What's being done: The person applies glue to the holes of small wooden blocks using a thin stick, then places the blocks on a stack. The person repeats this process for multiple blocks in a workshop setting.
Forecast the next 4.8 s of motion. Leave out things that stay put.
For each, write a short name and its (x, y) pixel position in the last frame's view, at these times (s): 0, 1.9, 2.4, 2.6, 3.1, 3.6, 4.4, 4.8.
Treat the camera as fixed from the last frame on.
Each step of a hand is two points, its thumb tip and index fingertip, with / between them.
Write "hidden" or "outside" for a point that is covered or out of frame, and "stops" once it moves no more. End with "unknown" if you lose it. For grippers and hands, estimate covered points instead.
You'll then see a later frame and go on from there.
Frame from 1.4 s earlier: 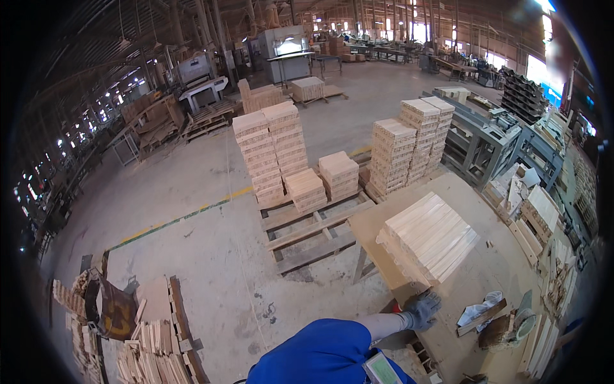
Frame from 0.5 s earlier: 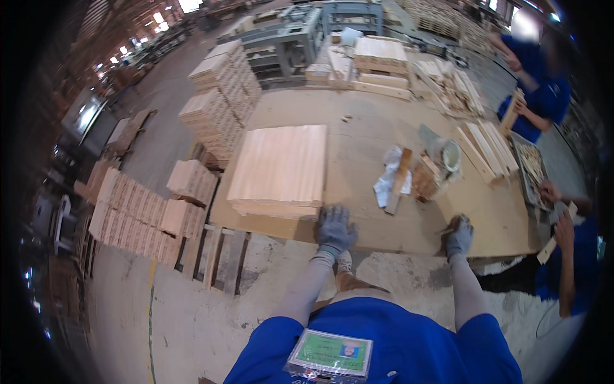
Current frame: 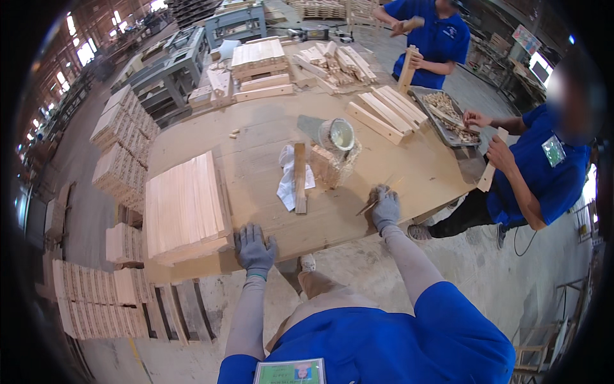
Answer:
thin wooden glue stick: (375, 200) (367, 193) (368, 193) (315, 192) (279, 211) (250, 227) (247, 202) (245, 189)
left hand: (269, 239)/(255, 226) (267, 244)/(256, 231) (286, 254)/(255, 253) (271, 251)/(235, 256) (231, 243)/(206, 235) (238, 242)/(226, 235) (227, 237)/(234, 227) (228, 237)/(237, 228)
right hand: (376, 198)/(376, 188) (367, 185)/(364, 178) (353, 196)/(351, 178) (304, 212)/(297, 180) (224, 204)/(229, 202) (229, 205)/(234, 199) (230, 214)/(243, 186) (229, 217)/(249, 176)

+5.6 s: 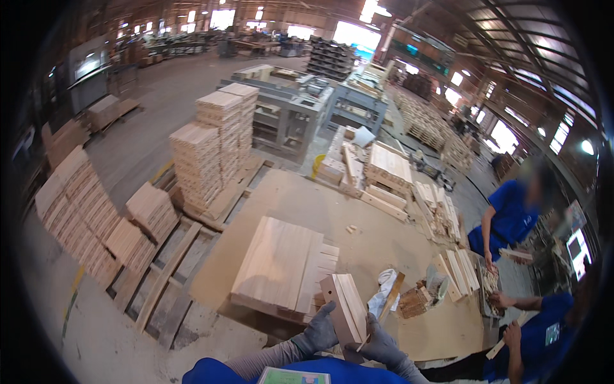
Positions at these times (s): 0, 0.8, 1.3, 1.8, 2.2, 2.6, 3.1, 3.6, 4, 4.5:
thin wooden glue stick: (368, 336) (435, 341) (428, 312) (469, 309) (455, 305) (448, 305) (453, 306) (450, 317) (446, 318) (445, 321)
bundle of three drilled wooden blocks: (346, 311) (415, 303) (414, 316) (399, 296) (408, 287) (415, 293) (405, 293) stops
left hand: (335, 302)/(355, 304) (416, 324)/(412, 276) (406, 335)/(403, 309) (403, 316)/(397, 287) (412, 304)/(405, 278) (415, 314)/(412, 279) (407, 312)/(401, 290) (406, 317)/(400, 287) (404, 319)/(398, 288) (408, 317)/(403, 285)
right hand: (347, 347)/(370, 312) (416, 339)/(436, 311) (416, 330)/(422, 303) (466, 305)/(463, 300) (447, 302)/(450, 300) (441, 301)/(441, 299) (445, 300)/(446, 299) (442, 316)/(447, 312) stops

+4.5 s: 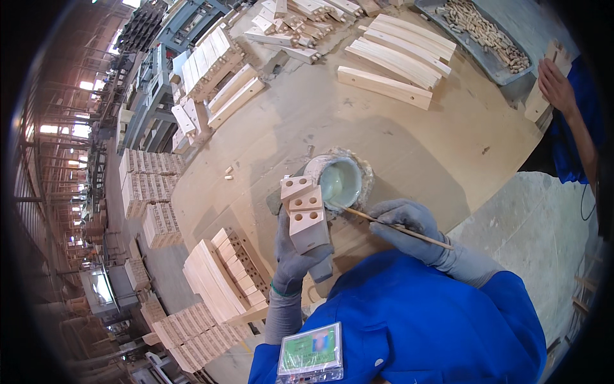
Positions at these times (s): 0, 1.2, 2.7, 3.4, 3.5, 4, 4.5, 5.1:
thin wooden glue stick: (393, 226) (283, 106) (285, 124) (298, 110) (315, 103) (299, 120) (308, 96) (280, 114)
bundle of three drilled wooden blocks: (306, 219) (312, 216) (315, 214) (311, 215) (312, 214) (310, 216) (316, 220) (319, 223)
right hand: (377, 228)/(383, 219) (272, 144)/(292, 140) (270, 163)/(288, 161) (277, 143)/(300, 147) (289, 138)/(310, 143) (291, 160)/(296, 150) (286, 126)/(292, 124) (271, 151)/(282, 149)

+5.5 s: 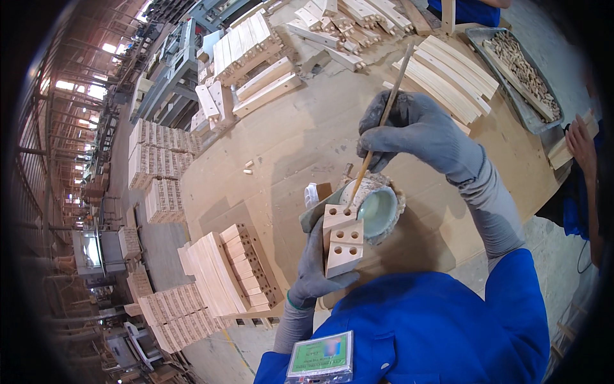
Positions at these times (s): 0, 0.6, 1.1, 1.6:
thin wooden glue stick: (380, 128) (370, 136) (411, 160) (351, 179)
right hand: (364, 137)/(364, 138) (354, 162)/(361, 154) (387, 182)/(387, 174) (338, 234)/(338, 213)

